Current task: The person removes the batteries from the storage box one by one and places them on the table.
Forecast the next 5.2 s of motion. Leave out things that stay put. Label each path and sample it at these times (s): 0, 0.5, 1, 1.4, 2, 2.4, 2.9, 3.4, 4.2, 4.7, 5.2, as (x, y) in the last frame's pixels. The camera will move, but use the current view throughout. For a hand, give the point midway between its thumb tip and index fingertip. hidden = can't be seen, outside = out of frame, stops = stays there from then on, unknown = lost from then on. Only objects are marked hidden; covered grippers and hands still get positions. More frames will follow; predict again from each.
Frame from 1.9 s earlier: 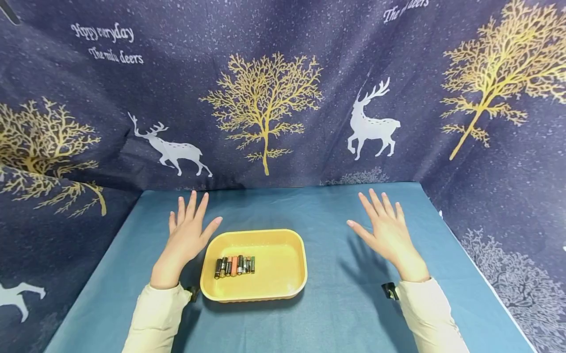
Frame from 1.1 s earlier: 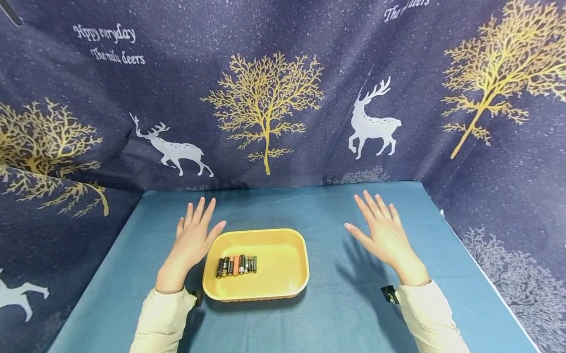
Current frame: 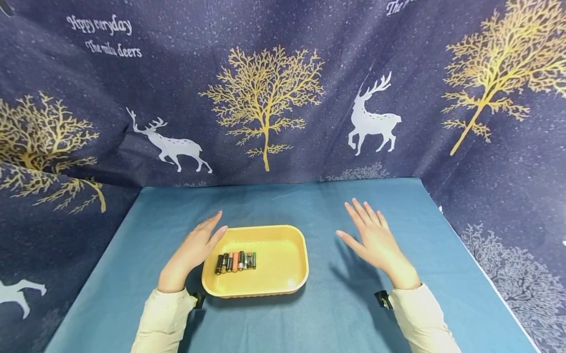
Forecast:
left hand: (221, 220) (221, 226) (217, 234) stops

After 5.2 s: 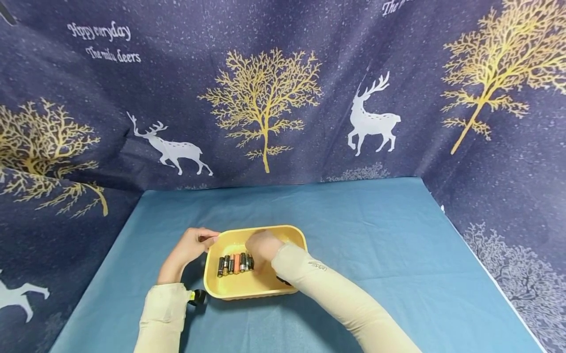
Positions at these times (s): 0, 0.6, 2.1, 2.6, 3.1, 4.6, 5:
green battery: hidden hidden (295, 232) (316, 231) (321, 246) (320, 253) (320, 253)
right hand: (256, 267) (257, 266) (293, 236) (315, 235) (321, 249) (320, 252) (313, 242)

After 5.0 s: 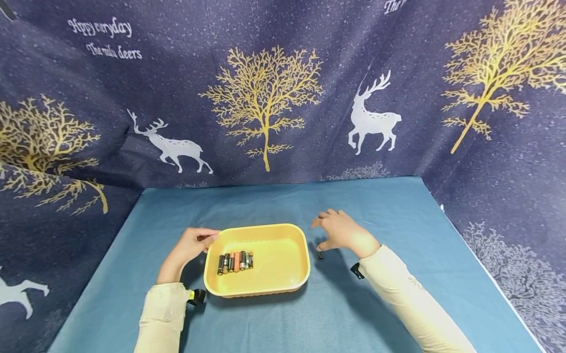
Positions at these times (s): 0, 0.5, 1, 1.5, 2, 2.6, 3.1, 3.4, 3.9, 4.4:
thin black battery: (251, 260) (251, 260) (251, 260) (251, 260) hidden hidden hidden hidden (260, 247) (277, 236)
right hand: (313, 240) (281, 236) (254, 251) (255, 263) (252, 266) (253, 263) (255, 262) (255, 264) (260, 254) (277, 239)

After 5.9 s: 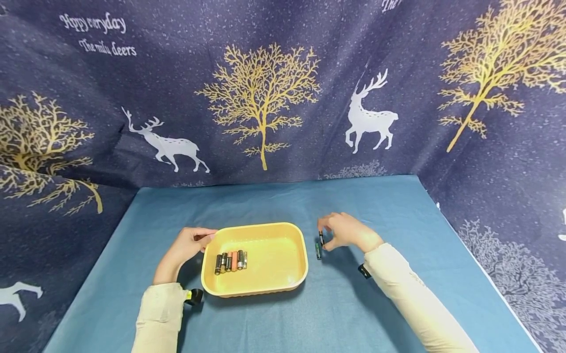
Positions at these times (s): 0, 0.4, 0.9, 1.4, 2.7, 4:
thin black battery: (322, 238) (321, 248) stops
right hand: (321, 242) (322, 251) (322, 253) (323, 250) (265, 218) (242, 258)

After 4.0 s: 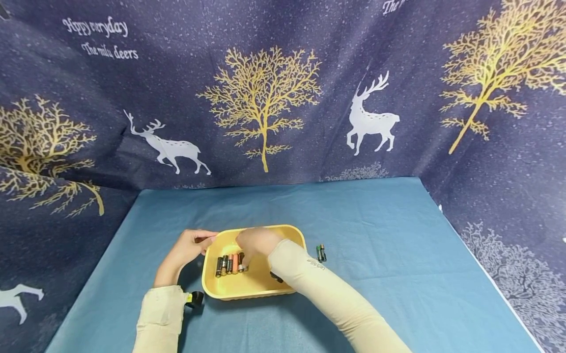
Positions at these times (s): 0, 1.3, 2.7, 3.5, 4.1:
dark green and gold battery: (246, 263) (245, 262) (252, 242) (271, 238) (289, 236)
right hand: (243, 261) (246, 267) (249, 247) (270, 243) (287, 241)

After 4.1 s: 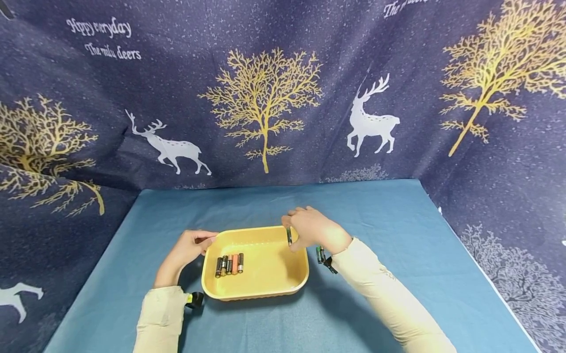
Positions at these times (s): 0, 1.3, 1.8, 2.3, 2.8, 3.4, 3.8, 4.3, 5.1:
dark green and gold battery: (289, 236) (323, 239) (326, 249) stops
right hand: (287, 241) (324, 246) (327, 253) (327, 254) (325, 255) (315, 238) (306, 233) (293, 228) (259, 228)

